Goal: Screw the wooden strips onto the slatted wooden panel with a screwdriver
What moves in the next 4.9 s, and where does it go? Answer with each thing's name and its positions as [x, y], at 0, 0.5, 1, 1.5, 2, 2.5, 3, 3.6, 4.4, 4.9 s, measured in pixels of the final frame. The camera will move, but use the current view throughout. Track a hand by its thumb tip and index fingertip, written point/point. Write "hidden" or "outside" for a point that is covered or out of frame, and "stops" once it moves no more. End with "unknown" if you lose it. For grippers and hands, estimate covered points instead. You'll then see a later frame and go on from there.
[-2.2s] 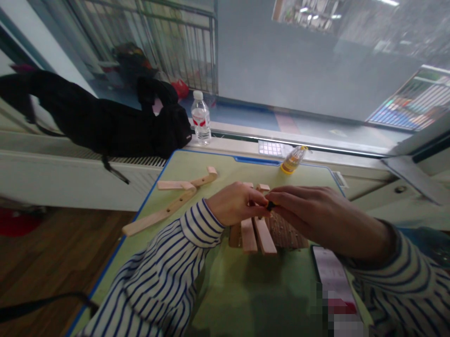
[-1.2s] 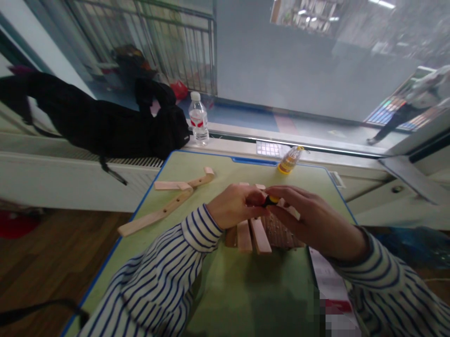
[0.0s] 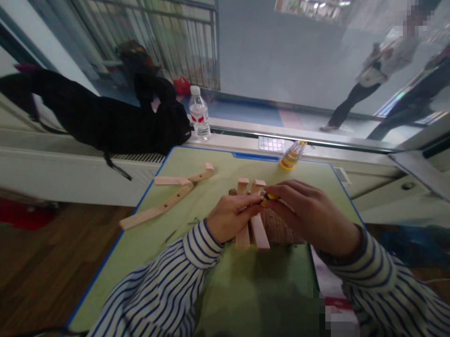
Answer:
yellow and black screwdriver: [270, 197] [269, 197] [263, 204] [267, 201] [266, 199] [263, 203] [267, 200] stops
right hand: [269, 205]/[264, 198] [266, 205]/[262, 199] [272, 211]/[256, 203] [270, 207]/[266, 201] [267, 207]/[265, 198] [269, 212]/[254, 199] [265, 209]/[262, 197] [265, 214]/[253, 189] [266, 209]/[263, 196] [263, 210]/[256, 193]

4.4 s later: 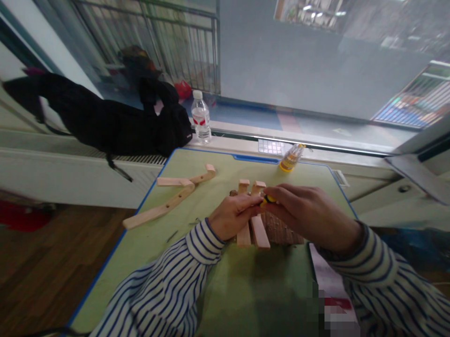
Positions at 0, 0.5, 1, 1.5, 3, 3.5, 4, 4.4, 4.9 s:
yellow and black screwdriver: [269, 198] [266, 198] [262, 203] [267, 198] [265, 202] [261, 207] [266, 204] [260, 207] [268, 203]
left hand: [262, 210]/[270, 205] [261, 211]/[264, 201] [262, 211]/[264, 205] [261, 208]/[268, 206] [262, 212]/[264, 203] [261, 213]/[263, 206] [261, 212]/[265, 206] [254, 208]/[261, 205] [248, 209]/[257, 203]
right hand: [267, 209]/[263, 196] [264, 209]/[257, 194] [269, 211]/[255, 197] [264, 209]/[259, 193] [266, 213]/[262, 202] [268, 207]/[268, 207] [265, 209]/[270, 206] [265, 212]/[263, 208] [266, 208]/[272, 206]

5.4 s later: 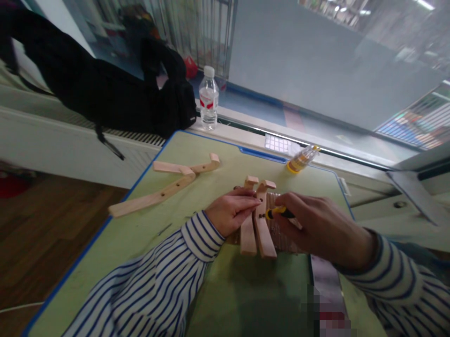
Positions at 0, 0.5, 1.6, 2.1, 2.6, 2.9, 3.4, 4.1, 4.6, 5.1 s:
yellow and black screwdriver: [280, 212] [266, 217] [282, 210] [278, 215] stops
left hand: [254, 209]/[264, 203] [253, 210]/[263, 204] [254, 209]/[263, 204] [255, 210]/[264, 205] [267, 176]/[271, 166] [275, 187]/[280, 185] [275, 186]/[277, 187] [261, 185]/[264, 175] [249, 182]/[251, 181] [262, 199]/[258, 185]
right hand: [278, 215]/[278, 210] [277, 227]/[271, 221] [281, 217]/[280, 209] [276, 224]/[273, 219] [276, 223]/[278, 219] [276, 223]/[280, 222] [277, 225]/[283, 226] [278, 223]/[283, 223] [278, 224]/[281, 221] [280, 224]/[275, 215]

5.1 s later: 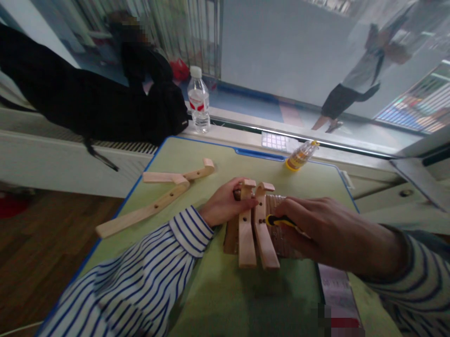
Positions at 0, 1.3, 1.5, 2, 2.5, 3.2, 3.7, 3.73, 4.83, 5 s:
left hand: [260, 203]/[256, 188] [276, 198]/[281, 182] [279, 193]/[281, 187] [277, 195]/[281, 186] [272, 297]/[274, 257] [265, 268]/[271, 254] [267, 277]/[272, 257] [266, 275]/[272, 256] [255, 263]/[271, 250] [252, 265]/[271, 251]
right hand: [281, 233]/[275, 222] [284, 223]/[283, 220] [284, 225]/[284, 221] [282, 220]/[284, 219] [281, 217]/[283, 212] [282, 219]/[287, 215] [282, 223]/[286, 221] [283, 225]/[285, 222] [276, 222]/[278, 223] [281, 223]/[276, 219]

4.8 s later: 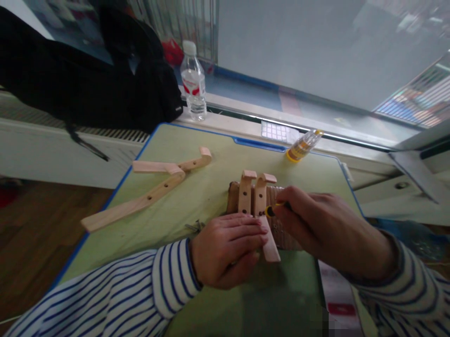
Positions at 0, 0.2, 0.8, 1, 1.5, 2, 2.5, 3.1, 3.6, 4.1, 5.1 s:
yellow and black screwdriver: [277, 208] [280, 209] [280, 208] [282, 207] [281, 206] [280, 205] [282, 207] [282, 206] [285, 205] [287, 201] [289, 205]
left hand: [256, 257]/[273, 244] [253, 259]/[272, 244] [254, 262]/[272, 243] [253, 262]/[268, 238] [249, 243]/[260, 214] [247, 239]/[259, 213] [247, 239]/[259, 214] [248, 237]/[259, 214] [248, 228]/[261, 209] stops
right hand: [280, 215]/[281, 216] [285, 216]/[279, 212] [279, 219]/[273, 206] [279, 216]/[275, 204] [288, 216]/[274, 200] [285, 213]/[283, 211] [281, 214]/[268, 200] [288, 221]/[272, 197] [288, 220]/[274, 197] [287, 213]/[276, 194] [285, 217]/[279, 198]

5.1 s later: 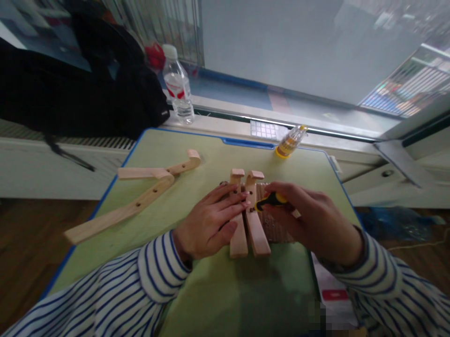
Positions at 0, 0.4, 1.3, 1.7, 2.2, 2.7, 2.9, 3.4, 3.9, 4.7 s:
yellow and black screwdriver: [273, 199] [269, 202] [272, 195] [276, 198] [264, 203] [276, 200] [277, 197] [270, 202] stops
right hand: [270, 210]/[264, 193] [273, 218]/[255, 182] [271, 207]/[266, 187] [269, 207]/[268, 196] [274, 218]/[255, 193] [275, 210]/[275, 200] [272, 204]/[277, 199] [275, 219]/[261, 196] [275, 216]/[272, 201] [273, 220]/[258, 192]

